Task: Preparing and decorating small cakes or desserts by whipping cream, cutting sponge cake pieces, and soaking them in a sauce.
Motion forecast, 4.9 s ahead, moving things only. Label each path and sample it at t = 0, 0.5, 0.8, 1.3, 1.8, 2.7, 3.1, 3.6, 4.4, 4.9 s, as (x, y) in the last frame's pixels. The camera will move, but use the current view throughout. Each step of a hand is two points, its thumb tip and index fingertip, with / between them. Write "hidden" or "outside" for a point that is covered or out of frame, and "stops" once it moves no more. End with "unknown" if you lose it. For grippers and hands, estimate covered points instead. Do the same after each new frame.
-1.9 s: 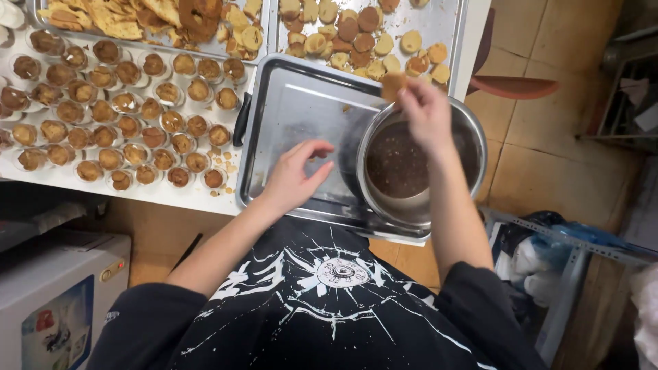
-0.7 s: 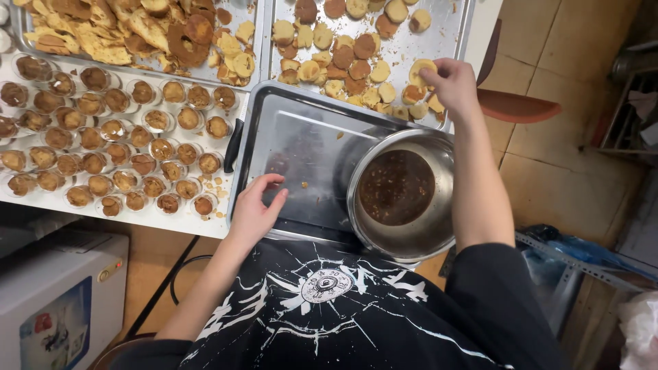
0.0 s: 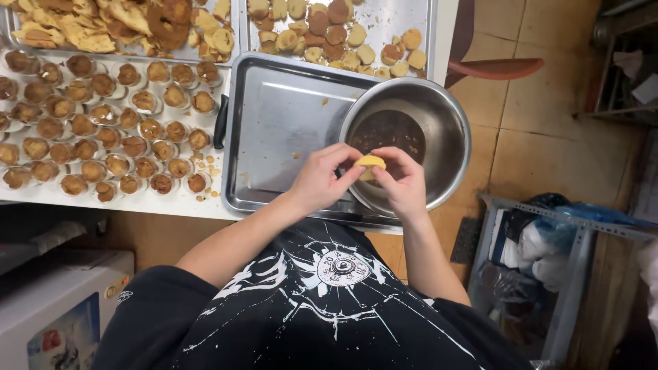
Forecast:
thin yellow sponge cake round: (369, 165) (364, 182) (362, 170) (402, 140) (408, 148) (346, 145) (317, 143) stops
tall sponge cake cylinder: hidden hidden hidden hidden hidden (234, 184) (202, 191) (183, 185) (201, 170) (293, 169)
black-handled knife: (221, 118) (221, 118) (221, 118) (221, 118) (221, 118) (221, 118) (221, 118) (245, 84) (238, 116) (290, 186)
left hand: (362, 167)/(361, 159) (354, 180)/(357, 174) (352, 170)/(352, 160) (304, 8)/outside outside (224, 172)/(231, 161) (185, 179)/(201, 172) (176, 167)/(188, 154) (185, 144)/(206, 152) (275, 136)/(308, 150)
right hand: (375, 168)/(374, 158) (367, 184)/(364, 177) (365, 171)/(362, 166) (398, 141)/(398, 127) (404, 150)/(403, 139) (289, 136)/(283, 123) (259, 109)/(278, 102) (276, 110)/(290, 105) (269, 123)/(284, 138) (323, 212)/(315, 221)

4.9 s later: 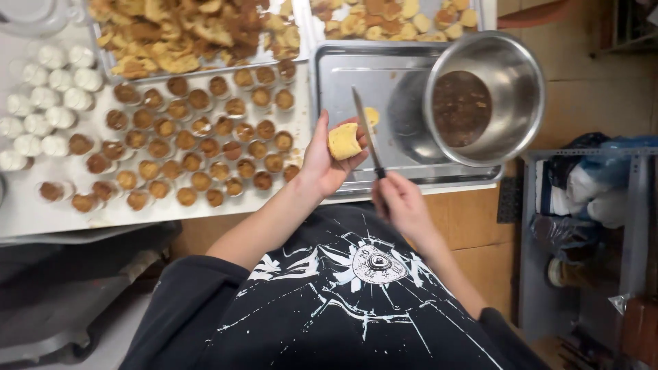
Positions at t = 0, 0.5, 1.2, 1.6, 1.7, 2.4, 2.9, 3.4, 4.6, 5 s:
tall sponge cake cylinder: (344, 142) (440, 116) (467, 116) (475, 118) (476, 118) (467, 122) (444, 124) (468, 118) (486, 114) (484, 113)
black-handled knife: (369, 139) (471, 133) (505, 145) (509, 140) (506, 131) (492, 128) (507, 133) (503, 141) (508, 134) (502, 130)
left hand: (322, 112)/(356, 120) (448, 127)/(443, 98) (477, 122)/(470, 94) (487, 127)/(482, 94) (488, 128)/(483, 93) (478, 124)/(475, 100) (454, 115)/(450, 107) (462, 98)/(472, 107) (502, 121)/(492, 97) (499, 112)/(488, 86)
right hand: (384, 177)/(378, 189) (462, 172)/(447, 180) (487, 170)/(473, 178) (489, 168)/(477, 174) (487, 165)/(475, 171) (477, 158)/(468, 167) (491, 164)/(477, 174) (487, 172)/(473, 182) (487, 164)/(473, 175) (482, 161)/(468, 172)

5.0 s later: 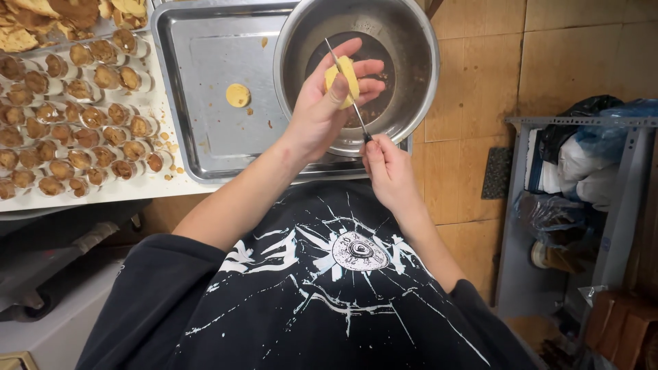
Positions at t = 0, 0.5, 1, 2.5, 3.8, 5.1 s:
tall sponge cake cylinder: (340, 82) (337, 84) (331, 99) (342, 91) (337, 91) (348, 107)
black-handled knife: (355, 105) (351, 105) (376, 112) (353, 115) (343, 119) (414, 111)
left hand: (338, 80)/(358, 44) (349, 73)/(363, 48) (335, 78)/(351, 61) (312, 60)/(347, 81) (304, 61)/(342, 75) (344, 115)/(356, 64)
right hand: (370, 143)/(363, 156) (368, 141)/(362, 154) (390, 140)/(373, 156) (369, 154)/(359, 166) (358, 148)/(350, 161) (426, 139)/(406, 153)

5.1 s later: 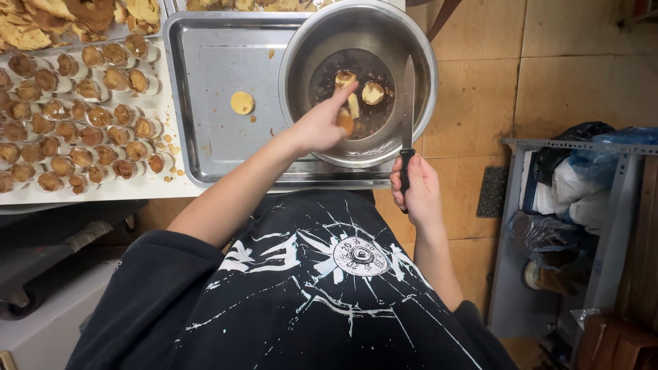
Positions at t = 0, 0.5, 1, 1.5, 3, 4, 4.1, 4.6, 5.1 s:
tall sponge cake cylinder: (345, 122) (305, 43) hidden hidden hidden hidden hidden hidden hidden
black-handled knife: (407, 128) (421, 123) (435, 114) (426, 118) (392, 134) (406, 125) (407, 126) (408, 129) (399, 128)
yellow sponge cake round: hidden hidden hidden hidden outside (260, 48) (261, 32) hidden hidden
left hand: (341, 129)/(354, 82) (312, 50)/(321, 42) outside outside outside (264, 39)/(261, 35) (267, 23)/(261, 16) outside outside
right hand: (418, 156)/(399, 167) (429, 150)/(410, 162) (443, 144)/(425, 157) (434, 146)/(417, 159) (394, 162)/(377, 173) (419, 149)/(404, 162) (420, 148)/(406, 161) (414, 153)/(398, 166) (403, 157)/(388, 170)

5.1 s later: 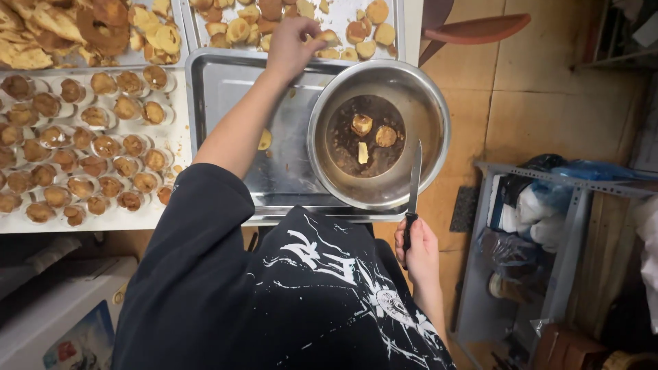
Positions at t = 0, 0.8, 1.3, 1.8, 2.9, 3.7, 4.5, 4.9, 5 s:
black-handled knife: (413, 193) (412, 191) (412, 189) (364, 174) (323, 117) (342, 65) (344, 107) (434, 168) (440, 172)
thick sponge cake round: hidden hidden (360, 28) (338, 151) (289, 99) (300, 127) (284, 163) (351, 172) (355, 167)
left hand: (324, 46)/(315, 37) (376, 40)/(389, 31) (368, 36)/(366, 24) (346, 162)/(346, 142) (297, 105)/(292, 83) (303, 133)/(304, 113) (274, 168)/(271, 153) (352, 182)/(355, 174) (354, 167)/(357, 156)
right hand: (418, 222)/(402, 230) (418, 217)/(401, 225) (418, 215)/(401, 223) (380, 211)/(377, 212) (347, 146)/(352, 137) (331, 118)/(330, 119) (330, 147)/(329, 138) (409, 195)/(409, 185) (414, 198)/(414, 189)

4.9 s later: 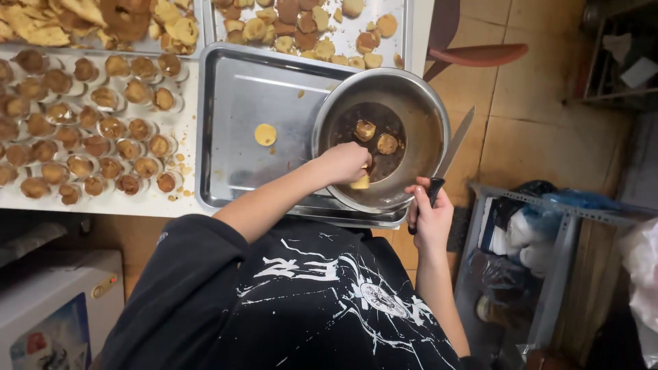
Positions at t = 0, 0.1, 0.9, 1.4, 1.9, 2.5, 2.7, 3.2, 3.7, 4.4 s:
black-handled knife: (445, 164) (450, 170) (454, 178) (441, 174) (441, 174) (439, 175) (435, 176) (437, 178) (429, 181) (425, 183)
thick sponge cake round: (365, 164) (370, 159) (371, 143) stops
yellow sponge cake round: hidden hidden hidden hidden hidden hidden hidden (320, 16) (355, 125) (350, 120)
left hand: (365, 174)/(368, 167) (369, 159)/(373, 149) outside (299, 34)/(297, 7) outside (299, 28)/(304, 10) (304, 50)/(305, 33) (311, 7)/(312, 10) (356, 129)/(359, 120) (355, 88)/(360, 74)
right hand: (420, 188)/(420, 180) (424, 193)/(424, 185) (427, 198)/(426, 191) (419, 197)/(417, 189) (417, 198)/(415, 191) (416, 199)/(414, 191) (414, 199)/(412, 190) (414, 200)/(413, 191) (410, 200)/(408, 191) (408, 202)/(406, 193)

